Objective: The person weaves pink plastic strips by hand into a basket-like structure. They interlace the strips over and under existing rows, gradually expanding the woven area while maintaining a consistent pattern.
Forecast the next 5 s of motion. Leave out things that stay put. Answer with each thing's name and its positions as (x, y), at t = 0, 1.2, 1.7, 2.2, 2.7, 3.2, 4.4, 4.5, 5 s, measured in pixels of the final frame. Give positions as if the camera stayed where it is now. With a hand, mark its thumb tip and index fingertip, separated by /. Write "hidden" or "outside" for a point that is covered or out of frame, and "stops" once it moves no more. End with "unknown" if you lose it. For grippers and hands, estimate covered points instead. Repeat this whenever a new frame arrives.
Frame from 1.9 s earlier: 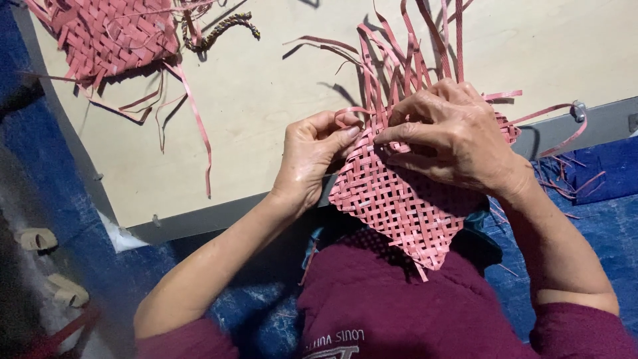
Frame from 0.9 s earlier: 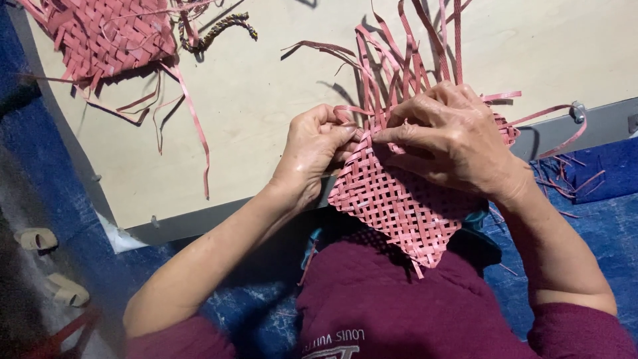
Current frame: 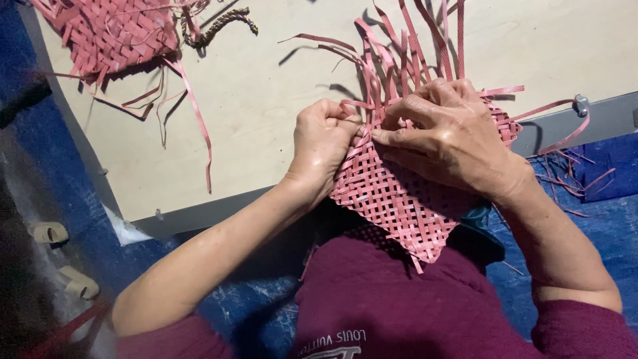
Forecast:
left hand: (359, 120)/(354, 117) (355, 121)/(342, 131) (360, 127)/(360, 129) (369, 123)/(369, 135) (355, 110)/(364, 115) (354, 120)/(356, 128) (359, 138)/(356, 143) (368, 143)/(370, 136) (371, 160)/(361, 119)
right hand: (392, 147)/(371, 135) (382, 154)/(367, 135) (390, 158)/(369, 141) (387, 163)/(372, 147) (388, 163)/(369, 146) (382, 164)/(369, 148) (388, 164)/(378, 150) (386, 165)/(378, 149) (396, 164)/(381, 146)

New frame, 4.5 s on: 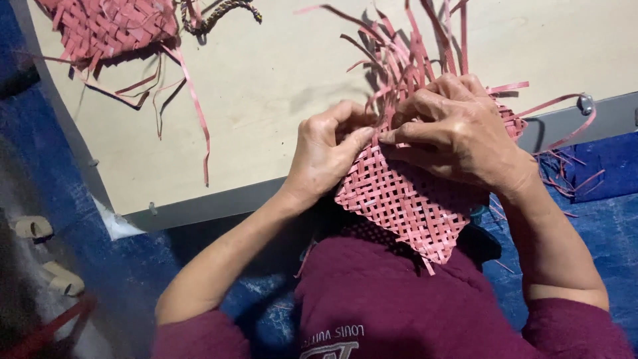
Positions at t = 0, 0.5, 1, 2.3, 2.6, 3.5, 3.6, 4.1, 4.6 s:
pink diamond-shaped woven piece with loose strip ends: (421, 176) (424, 176) (433, 75) (407, 133) (402, 135) (406, 132) (406, 126) (408, 133) (407, 139)
left hand: (375, 131)/(377, 124) (377, 148)/(369, 106) (395, 147)/(363, 87) (424, 97)/(400, 47) (430, 101)/(400, 48) (392, 86)/(365, 31) (399, 84)/(377, 35) (392, 87)/(385, 52) (385, 97)/(421, 44)
right hand: (392, 154)/(384, 138) (403, 153)/(390, 133) (402, 159)/(400, 130) (452, 87)/(450, 76) (441, 91)/(456, 111) (461, 60)/(464, 41) (441, 46)/(439, 22) (441, 58)/(447, 28) (486, 45)/(469, 22)

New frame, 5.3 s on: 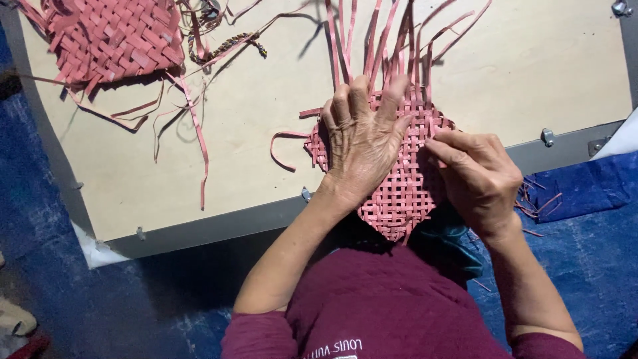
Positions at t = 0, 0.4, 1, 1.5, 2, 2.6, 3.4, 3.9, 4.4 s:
pink diamond-shaped woven piece with loose strip ends: (391, 157) (390, 158) (393, 165) (391, 178) (419, 219) (386, 154) (377, 148) (381, 154) (385, 155)
left hand: (409, 115)/(403, 77) (411, 115)/(402, 86) (410, 117)/(398, 106) (416, 147)/(403, 114) (386, 300)/(362, 229) (333, 113)/(329, 86) (347, 116)/(362, 87) (348, 117)/(365, 93) (353, 117)/(370, 87)
right hand: (434, 148)/(428, 145) (426, 160)/(425, 158) (419, 188)/(423, 162) (449, 175)/(451, 160) (409, 303)/(413, 268) (441, 113)/(442, 87) (409, 104)/(400, 79) (406, 83)/(394, 66) (393, 84)/(402, 41)

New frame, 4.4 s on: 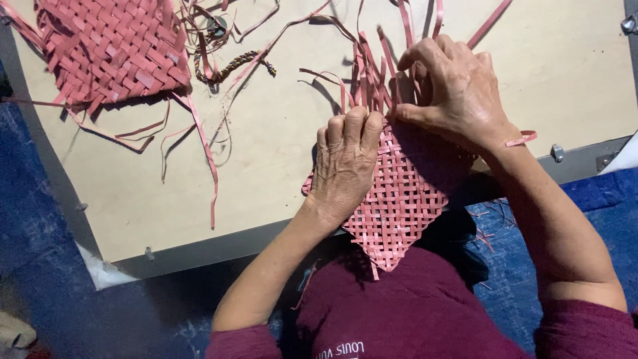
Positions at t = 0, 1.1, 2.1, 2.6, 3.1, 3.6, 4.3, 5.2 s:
left hand: (358, 144)/(376, 116) (369, 143)/(386, 117) (400, 117)/(382, 108) (381, 110)/(380, 111) (341, 127)/(334, 95) (360, 121)/(369, 109) (355, 124)/(350, 102) (253, 53)/(244, 40)
right hand: (399, 109)/(408, 67) (418, 128)/(416, 105) (405, 133)/(414, 110) (407, 133)/(413, 110) (408, 140)/(413, 115) stops

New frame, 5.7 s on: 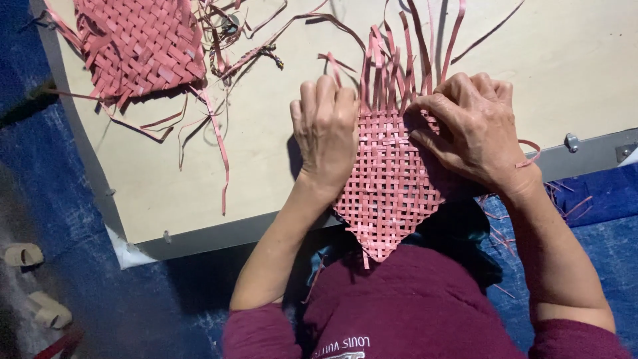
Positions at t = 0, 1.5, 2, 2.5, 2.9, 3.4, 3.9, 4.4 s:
left hand: (353, 99)/(345, 97) (355, 116)/(354, 109) (359, 119)/(355, 111) (348, 125)/(352, 130) (355, 119)/(359, 122) (342, 135)/(360, 106) (354, 123)/(364, 116) (366, 115)/(356, 89)
right hand: (408, 131)/(414, 106) (466, 80)/(474, 30) (447, 92)/(441, 80) (436, 90)/(436, 84) (381, 126)/(371, 121) (393, 119)/(379, 111) (402, 122)/(381, 103) (389, 115)/(374, 95)

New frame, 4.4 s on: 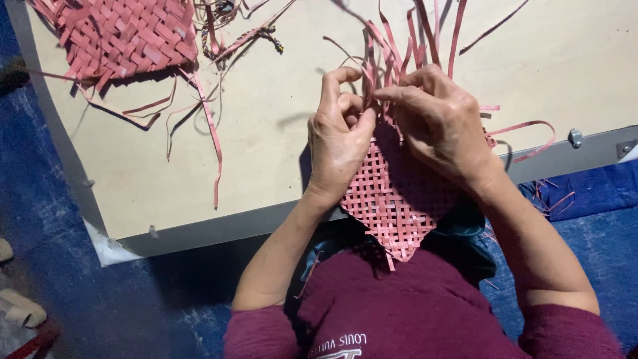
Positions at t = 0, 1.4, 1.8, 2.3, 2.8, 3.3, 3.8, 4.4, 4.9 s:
pink diamond-shaped woven piece with loose strip ends: (399, 175) (403, 167) (400, 165) (402, 163) (401, 163) (404, 165) (406, 166) (412, 178) (410, 190)
left hand: (370, 109)/(361, 81) (388, 113)/(369, 117) (369, 105)/(364, 109) (372, 104)/(365, 114) (373, 108)/(369, 105) (367, 106)/(372, 105) (374, 120)/(378, 112) (357, 119)/(364, 113) (360, 135)/(378, 134)
right hand: (393, 110)/(380, 88) (403, 117)/(411, 129) (407, 74)/(415, 77) (407, 78)/(422, 82) (400, 85)/(420, 94) (408, 96)/(406, 91) (408, 113)/(403, 105) (416, 113)/(413, 109) (423, 126)/(411, 122)

